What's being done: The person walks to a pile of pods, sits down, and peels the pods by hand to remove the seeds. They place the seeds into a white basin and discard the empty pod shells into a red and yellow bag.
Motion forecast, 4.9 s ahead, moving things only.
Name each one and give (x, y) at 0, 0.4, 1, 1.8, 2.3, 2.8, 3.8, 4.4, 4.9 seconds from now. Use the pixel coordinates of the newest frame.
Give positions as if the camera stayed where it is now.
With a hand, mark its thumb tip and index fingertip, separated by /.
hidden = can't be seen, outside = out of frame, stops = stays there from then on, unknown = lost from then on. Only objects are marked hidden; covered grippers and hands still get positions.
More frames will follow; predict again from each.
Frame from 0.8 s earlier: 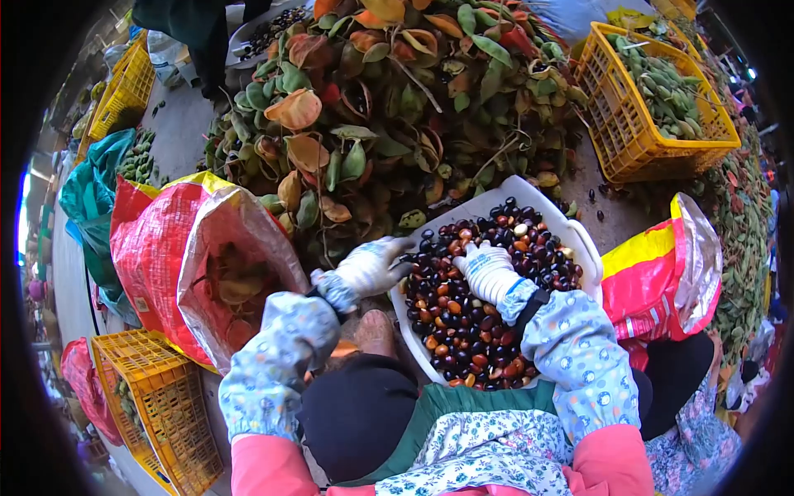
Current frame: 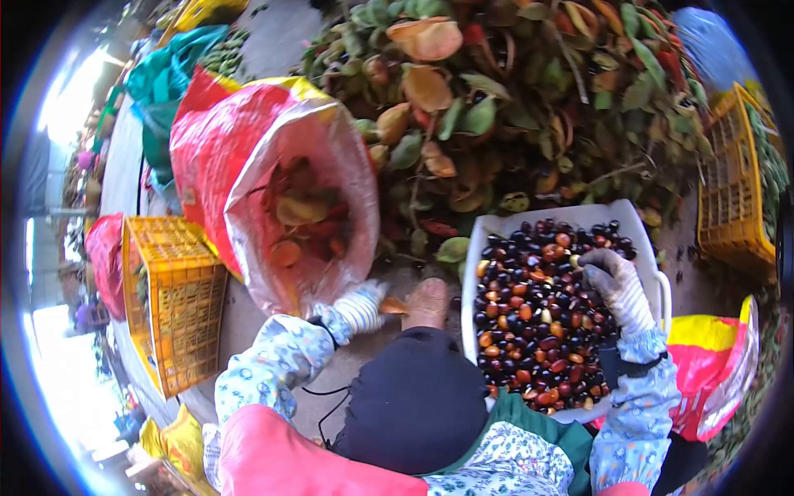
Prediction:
green pod cluster on a twig: (598, 181) (598, 181) (596, 184) (583, 231) (530, 229) (552, 252) (569, 272) (582, 301) (576, 296)
empty orange pod shell: (392, 305) (375, 308) (268, 165) hidden hidden hidden hidden hidden hidden
left hand: (390, 313)/(388, 289) (390, 303)/(393, 279) (277, 174)/(268, 151) (569, 265)/(582, 225) (556, 231)/(547, 218) (561, 284)/(570, 249) (554, 295)/(574, 276) (549, 321)/(573, 306) (580, 275)/(562, 302)
right hand: (589, 270)/(583, 263) (552, 288)/(548, 276) (610, 186)/(620, 171) (634, 260)/(627, 275) (541, 297)/(566, 252) (585, 275)/(564, 279) (562, 303)/(568, 291) (614, 303)/(603, 278) (593, 319)/(592, 277)

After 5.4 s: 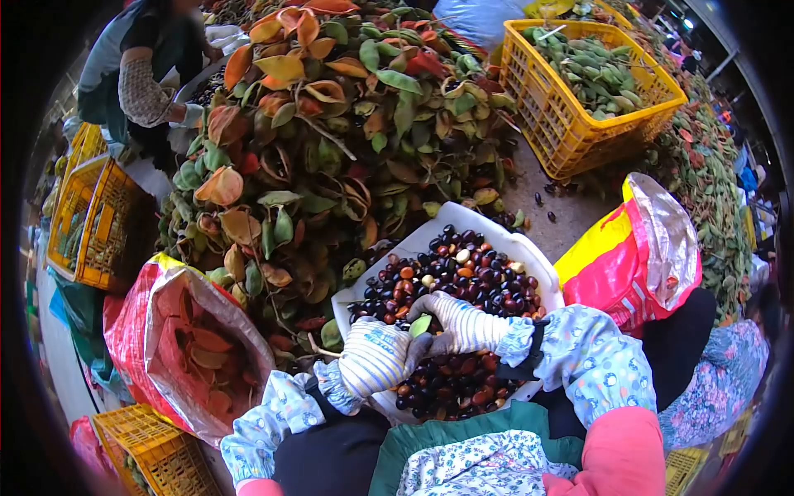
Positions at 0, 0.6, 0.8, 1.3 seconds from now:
green pod cluster on a twig: (419, 326) (427, 326) (365, 298) (368, 317)
left hand: (429, 339)/(399, 353) (413, 342)/(408, 347) (366, 319)/(380, 295) (377, 320)/(385, 308)
right hand: (418, 353)/(414, 317) (434, 318)/(426, 305) (453, 253)/(430, 251) (444, 326)/(413, 295)

